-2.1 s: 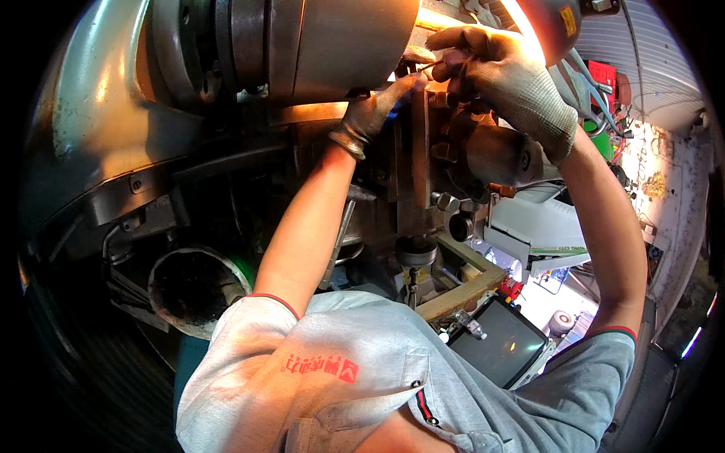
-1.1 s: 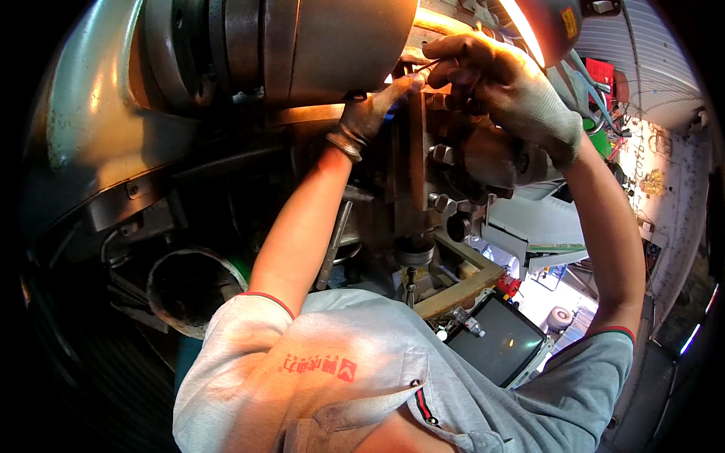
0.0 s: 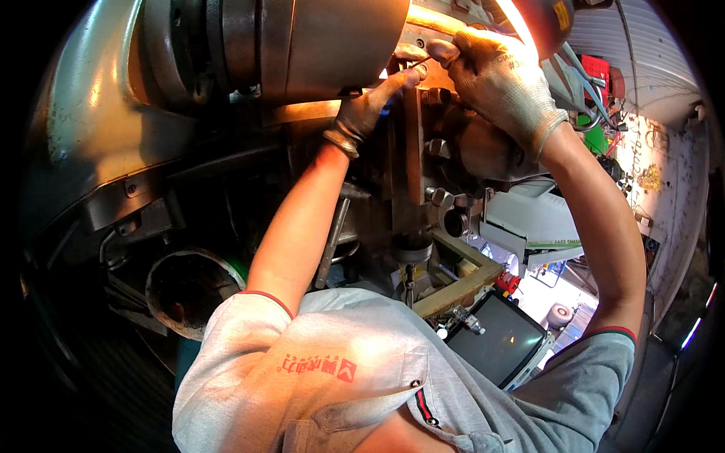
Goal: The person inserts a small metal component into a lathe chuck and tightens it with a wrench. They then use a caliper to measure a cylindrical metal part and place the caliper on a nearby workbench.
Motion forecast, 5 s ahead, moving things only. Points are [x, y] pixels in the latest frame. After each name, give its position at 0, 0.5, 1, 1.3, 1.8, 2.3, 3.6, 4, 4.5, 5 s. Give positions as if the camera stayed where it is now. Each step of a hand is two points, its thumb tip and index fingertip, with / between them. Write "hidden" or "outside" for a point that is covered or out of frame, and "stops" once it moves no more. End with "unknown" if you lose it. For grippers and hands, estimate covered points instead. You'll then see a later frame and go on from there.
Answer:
small hex key: [421, 61] [421, 61] [422, 61] [419, 60] [424, 49] [420, 50] [421, 45] [424, 51] [417, 49] [425, 47]
left hand: [411, 81]/[418, 74] [409, 87]/[415, 68] [408, 74]/[420, 73] [406, 79]/[416, 78] [398, 83]/[413, 73] [397, 86]/[413, 72] [405, 85]/[413, 74] [404, 82]/[412, 74] [396, 85]/[412, 72] [393, 88]/[412, 70]
right hand: [444, 52]/[457, 49] [446, 51]/[448, 47] [435, 47]/[443, 49] [440, 55]/[443, 54] [453, 50]/[450, 46] [442, 47]/[441, 38] [436, 32]/[436, 28] [429, 35]/[442, 54] [428, 42]/[441, 42] [439, 40]/[448, 46]

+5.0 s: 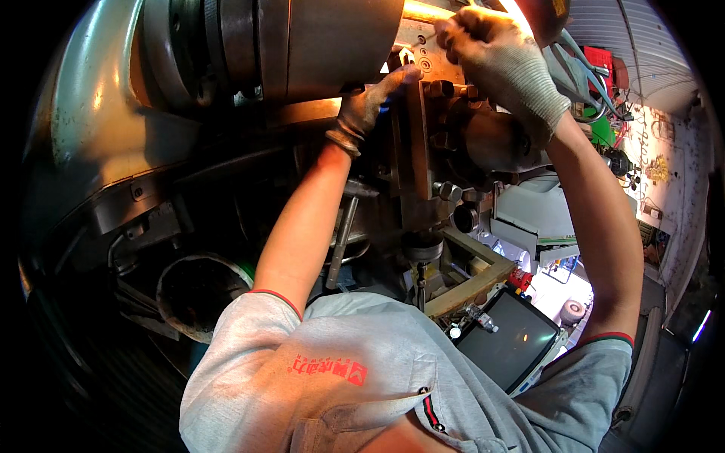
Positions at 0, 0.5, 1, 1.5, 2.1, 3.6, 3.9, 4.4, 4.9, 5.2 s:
small hex key: [425, 41] [423, 58] [419, 47] [412, 49] [407, 51] [410, 50] [401, 47] [411, 47] [419, 47] [409, 52]
left hand: [396, 85]/[413, 66] [393, 88]/[415, 67] [397, 88]/[410, 69] [393, 84]/[414, 69] [395, 82]/[416, 69] [392, 84]/[410, 62] [394, 75]/[414, 60] [403, 76]/[411, 66] [398, 86]/[409, 72] [403, 78]/[404, 48]
right hand: [438, 33]/[448, 39] [443, 50]/[447, 50] [443, 45]/[442, 39] [437, 38]/[440, 36] [448, 38]/[418, 36] [419, 16]/[439, 47] [422, 22]/[432, 45] [449, 39]/[451, 41] [439, 51]/[433, 45] [440, 56]/[424, 45]

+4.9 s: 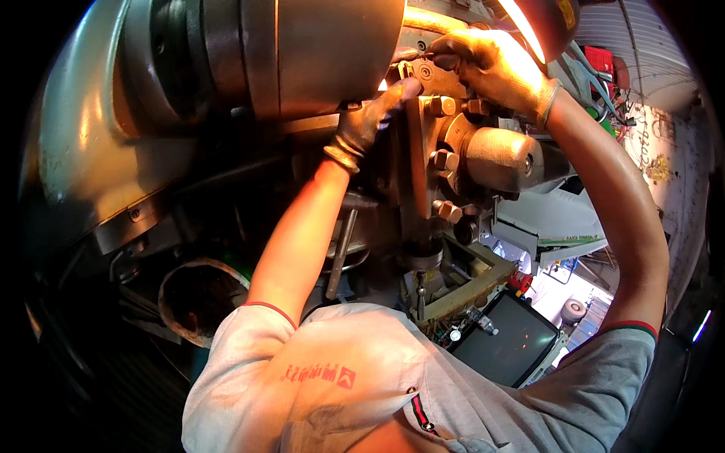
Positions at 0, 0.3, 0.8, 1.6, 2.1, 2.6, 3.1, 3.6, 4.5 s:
small hex key: [419, 55] [409, 61] [406, 62] hidden hidden hidden hidden hidden hidden
left hand: [397, 95]/[408, 81] [402, 89]/[403, 56] [403, 89]/[398, 51] [393, 86]/[397, 63] [387, 95]/[403, 82] [397, 91]/[398, 68] [393, 90]/[402, 72] stops
right hand: [440, 61]/[434, 54] [441, 64]/[424, 53] [439, 66]/[422, 54] [426, 45]/[413, 20] [424, 42]/[416, 23] [425, 63]/[410, 51] [423, 59]/[414, 49] [422, 62]/[419, 55] [425, 50]/[414, 43]

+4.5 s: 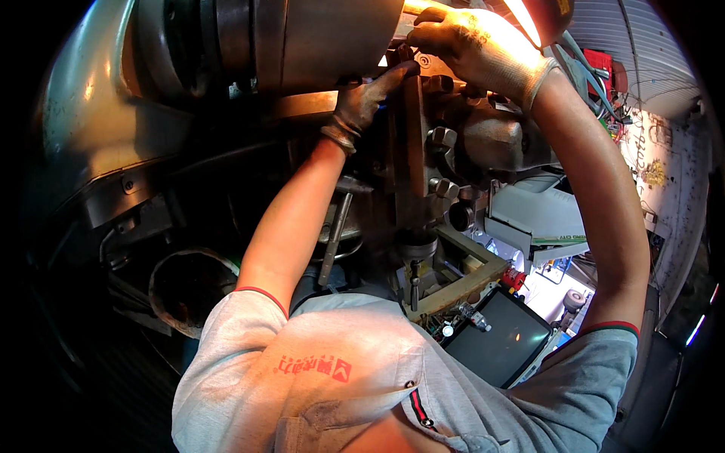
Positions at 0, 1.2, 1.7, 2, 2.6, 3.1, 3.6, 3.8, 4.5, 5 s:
left hand: [394, 77]/[407, 62] [399, 83]/[413, 62] [401, 79]/[415, 61] [401, 79]/[414, 68] [405, 75]/[413, 66] [398, 78]/[410, 60] [401, 76]/[414, 63] [403, 78]/[412, 63] [389, 77]/[396, 56] [392, 53]/[403, 51]
right hand: [429, 36]/[419, 30] [438, 47]/[434, 27] [430, 56]/[425, 38] [430, 55]/[431, 14] outside [426, 17]/outside outside [441, 28]/outside [432, 53]/[428, 50] [471, 67]/[465, 60]

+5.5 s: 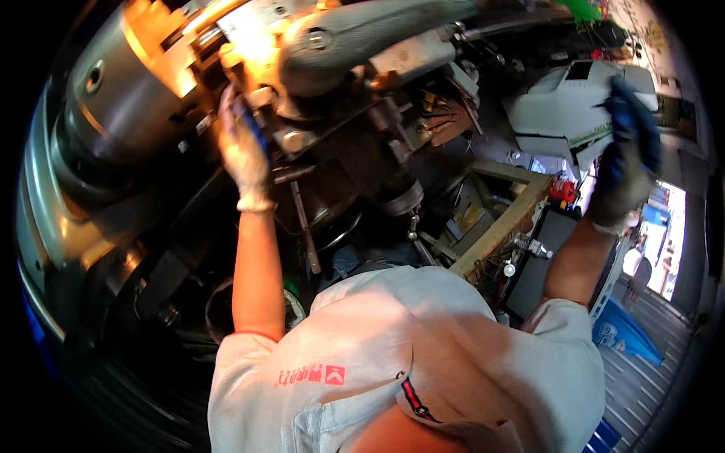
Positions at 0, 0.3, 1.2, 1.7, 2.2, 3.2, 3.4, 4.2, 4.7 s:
small hex key: [600, 105] [459, 113] hidden hidden hidden hidden hidden hidden hidden
left hand: [231, 108]/[232, 87] [246, 183]/[234, 162] [262, 200]/[248, 178] [253, 171]/[236, 135] [226, 121]/[218, 47] [290, 174]/[255, 132] [292, 186]/[259, 142] [297, 218]/[273, 179] [267, 265]/[262, 258]
right hand: [626, 127]/[618, 93] [465, 120]/[466, 112] [465, 150]/[473, 136] [460, 142]/[472, 128] [450, 142]/[462, 128] [468, 164]/[487, 139] [464, 170]/[494, 138] [467, 178]/[466, 168] [458, 198]/[458, 186]

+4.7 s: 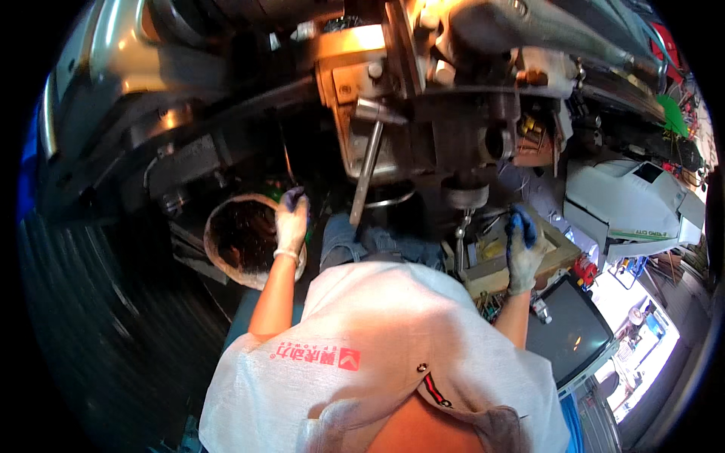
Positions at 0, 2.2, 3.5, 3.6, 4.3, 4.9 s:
cross-slide crank handle with dial: [461, 236] [461, 228] [473, 244] [465, 239] [474, 240] [466, 256]
left hand: [305, 199]/[302, 190] [353, 201]/[357, 207] unknown
right hand: [516, 222]/[519, 212] [444, 240]/[442, 237] [469, 257]/[469, 255] [474, 248]/[474, 245] [480, 249]/[482, 244] [437, 247]/[434, 239]

